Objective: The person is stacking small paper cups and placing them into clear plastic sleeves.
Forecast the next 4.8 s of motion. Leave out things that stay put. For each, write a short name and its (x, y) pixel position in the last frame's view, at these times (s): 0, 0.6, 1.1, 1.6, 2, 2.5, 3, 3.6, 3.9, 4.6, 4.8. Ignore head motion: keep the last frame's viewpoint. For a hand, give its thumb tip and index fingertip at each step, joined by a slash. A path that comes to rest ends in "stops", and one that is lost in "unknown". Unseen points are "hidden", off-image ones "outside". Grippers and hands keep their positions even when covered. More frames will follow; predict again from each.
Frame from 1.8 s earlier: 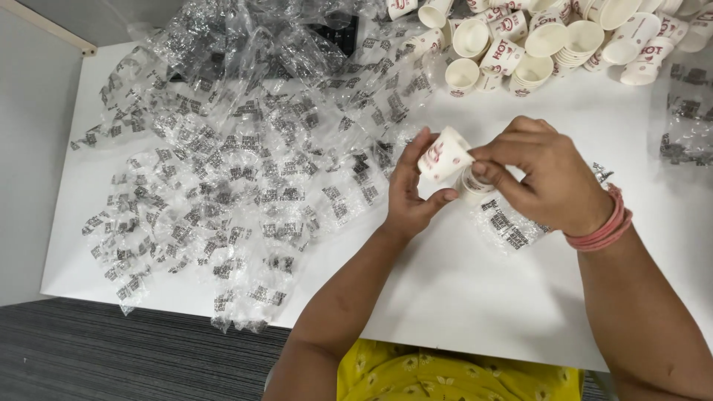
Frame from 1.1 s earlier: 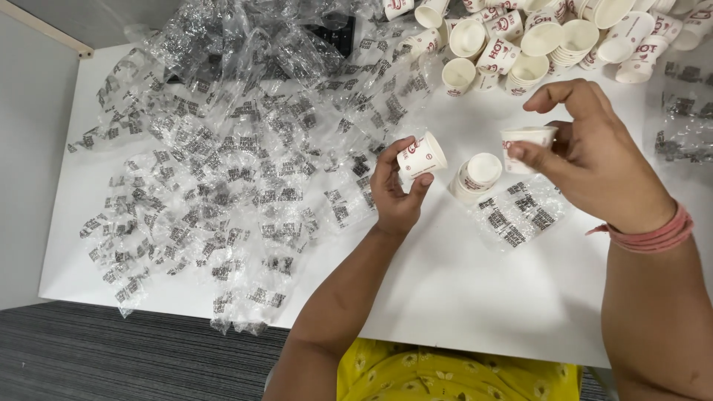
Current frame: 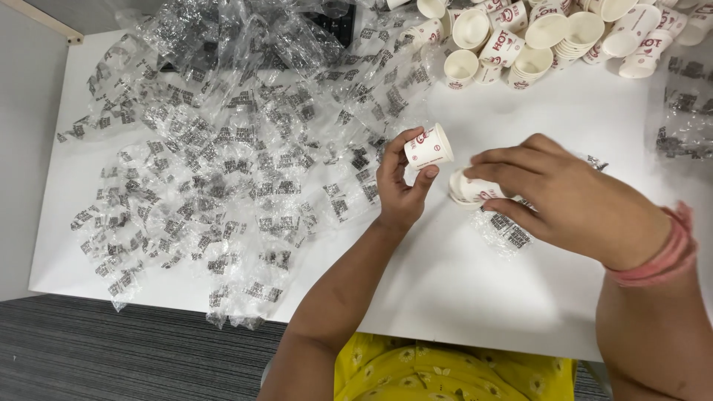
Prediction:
white paper cup with red print: (429, 147) (438, 153) (424, 153) (485, 161) (496, 181) (486, 169) (486, 169) hidden hidden hidden hidden
short stack of paper cups: (546, 31) (546, 31) (546, 31) (546, 31) (546, 31) (546, 31) (536, 99) (502, 173) (489, 171) (434, 134) (437, 131)
left hand: (436, 167)/(418, 132) (441, 174)/(433, 136) (429, 171)/(416, 136) (458, 217)/(431, 134) (491, 215)/(467, 132) (486, 205)/(449, 119) (477, 202)/(450, 120) (462, 197)/(454, 165) (471, 198)/(462, 179) (411, 158)/(407, 149) (417, 156)/(414, 142)
right hand: (489, 208)/(478, 173) (487, 207)/(476, 171) (474, 218)/(462, 165) (473, 188)/(466, 135) (503, 204)/(487, 164) (513, 167)/(498, 125) (559, 99)/(554, 99) (484, 195)/(468, 166) (482, 202)/(454, 183) (494, 182)/(474, 151) (488, 184)/(465, 154)

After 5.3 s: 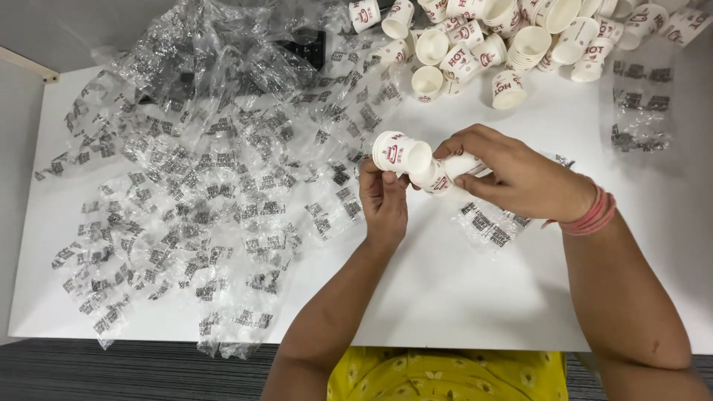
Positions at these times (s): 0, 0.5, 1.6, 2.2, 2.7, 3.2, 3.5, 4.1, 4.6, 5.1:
short stack of paper cups: (400, 154) (450, 172) (405, 139) (411, 141) (415, 153) (399, 141) (404, 144) (427, 161) (401, 142) (433, 163)
left hand: (388, 173)/(392, 162) (431, 186)/(437, 181) (395, 158)/(406, 150) (397, 162)/(402, 164) (408, 175)/(409, 180) (385, 163)/(390, 165) (390, 164)/(394, 167) (415, 183)/(417, 179) (387, 162)/(393, 166) (412, 179)/(416, 180)
right hand: (459, 182)/(440, 153) (512, 178)/(496, 140) (455, 168)/(451, 127) (454, 169)/(446, 123) (460, 176)/(466, 126) (464, 162)/(466, 122) (460, 150)/(472, 114) (425, 191)/(415, 150) (486, 136)/(497, 86) (437, 202)/(422, 146)

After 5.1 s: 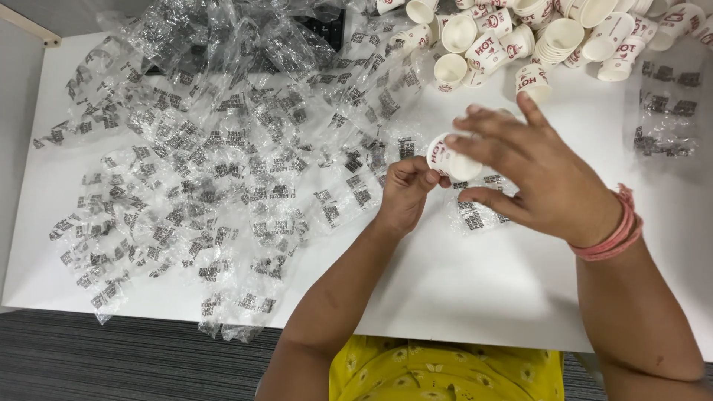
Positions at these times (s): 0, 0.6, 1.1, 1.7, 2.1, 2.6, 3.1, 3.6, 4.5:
short stack of paper cups: (453, 157) (487, 137) (475, 137) hidden hidden hidden hidden hidden hidden
clear printed plastic sleeve: hidden hidden hidden (381, 97) (438, 89) (436, 119) (453, 121) (382, 196) (411, 108)
left hand: (430, 172)/(433, 174) (432, 157)/(433, 145) (367, 135)/(360, 110) (360, 157)/(313, 153) (424, 183)/(416, 174) (439, 196)/(437, 190) (433, 188)/(417, 173) (429, 176)/(416, 181) (448, 178)/(453, 147)
right hand: (460, 197)/(451, 138) (464, 153)/(462, 121) (456, 159)/(452, 120) (447, 187)/(442, 138) (445, 198)/(450, 158) (460, 187)/(458, 166) (460, 187)/(459, 169) (471, 184)/(472, 189) (498, 165)/(491, 155)

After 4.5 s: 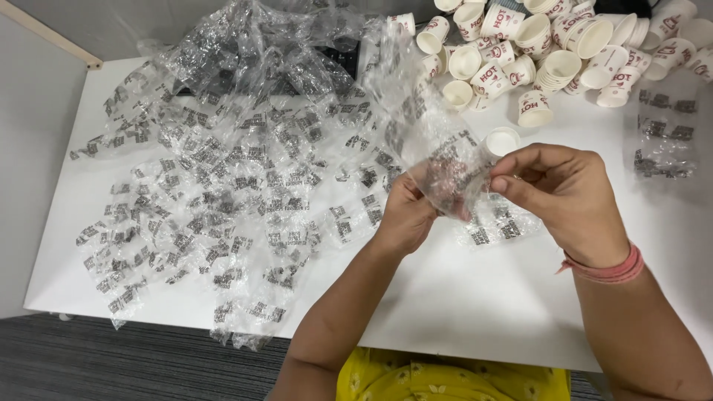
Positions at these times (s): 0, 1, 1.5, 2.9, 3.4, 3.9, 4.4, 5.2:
tall stack of paper cups: (494, 153) (494, 153) (494, 156) (503, 131) (517, 135) (500, 130) (477, 123) (487, 171)
clear printed plastic sleeve: (421, 128) (553, 98) (507, 135) (487, 121) (495, 127) (481, 127) (461, 120) (498, 162)
left hand: (455, 194)/(459, 165) (474, 139)/(482, 140) (467, 158)/(467, 150) (505, 177)/(506, 168) (494, 169)/(482, 141) (485, 171)/(477, 146) (482, 176)/(449, 139) (511, 210)/(459, 127)
right hand: (502, 183)/(495, 173) (501, 159)/(491, 151) (492, 174)/(494, 150) (501, 169)/(519, 164) (505, 171)/(515, 176) (521, 170)/(526, 181) (507, 168)/(519, 162) (527, 139)/(536, 134)

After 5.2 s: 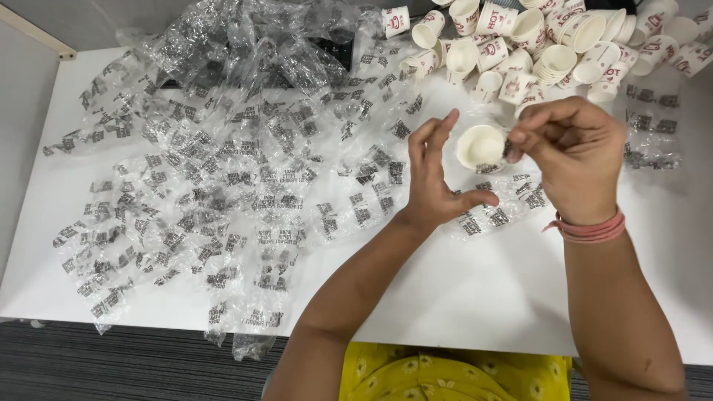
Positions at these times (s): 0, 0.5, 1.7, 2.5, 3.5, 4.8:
tall stack of paper cups: (482, 146) (491, 153) (473, 155) (616, 30) outside (691, 172)
clear printed plastic sleeve: (486, 148) (496, 153) (473, 158) (606, 27) outside (691, 172)
clear printed plastic sleeve: (501, 207) (501, 207) (501, 207) (501, 207) (531, 204) hidden
left hand: (500, 195)/(446, 114) (510, 203)/(453, 103) (452, 150)/(469, 141) (428, 111)/(398, 75) (517, 242)/(531, 186) (426, 166)/(426, 132)
right hand: (513, 124)/(521, 120) (533, 128)/(547, 124) (477, 171)/(469, 158) (674, 75)/(648, 53) (684, 219)/(705, 218) (636, 194)/(692, 171)

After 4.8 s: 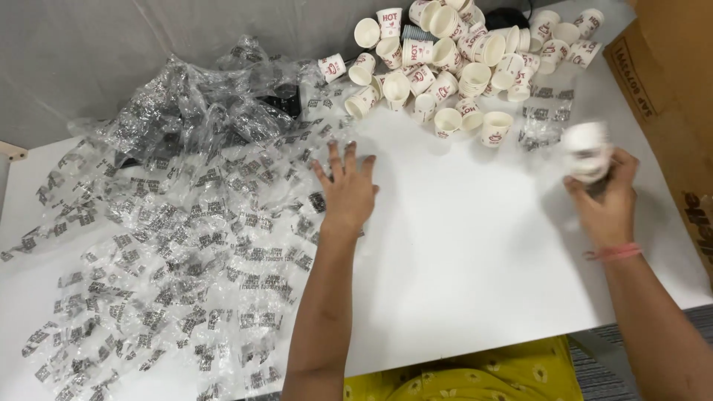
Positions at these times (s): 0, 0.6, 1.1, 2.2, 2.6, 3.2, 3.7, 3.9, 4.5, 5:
tall stack of paper cups: (587, 153) (624, 173) stops
clear printed plastic sleeve: (587, 153) (624, 173) stops
white paper cup with red print: (496, 128) (496, 128) (494, 129) (427, 180) (436, 173) (426, 178) (426, 178) (426, 178) hidden hidden
white paper cup with red print: hidden hidden hidden (376, 157) (402, 168) (415, 177) (426, 186) (426, 186) hidden hidden
white paper cup with red print: (447, 123) (447, 123) (447, 123) (447, 123) (447, 123) (447, 123) (450, 132) (446, 142) (425, 175) (430, 173)
left hand: (380, 191)/(373, 161) (337, 180)/(317, 139) (438, 177)/(412, 137) (386, 158)/(364, 137) (415, 177)/(395, 144) (432, 196)/(412, 162) (437, 203)/(413, 160) (436, 196)/(408, 146) (436, 196)/(417, 164) (449, 213)/(418, 141)
right hand: (566, 177)/(603, 148) (629, 207)/(655, 215) (484, 153)/(501, 118) (439, 180)/(438, 188) (432, 195)/(426, 158) (428, 191)/(418, 161) (448, 150)/(446, 127) (452, 148)/(444, 144) (433, 184)/(423, 157) (424, 187)/(424, 157)

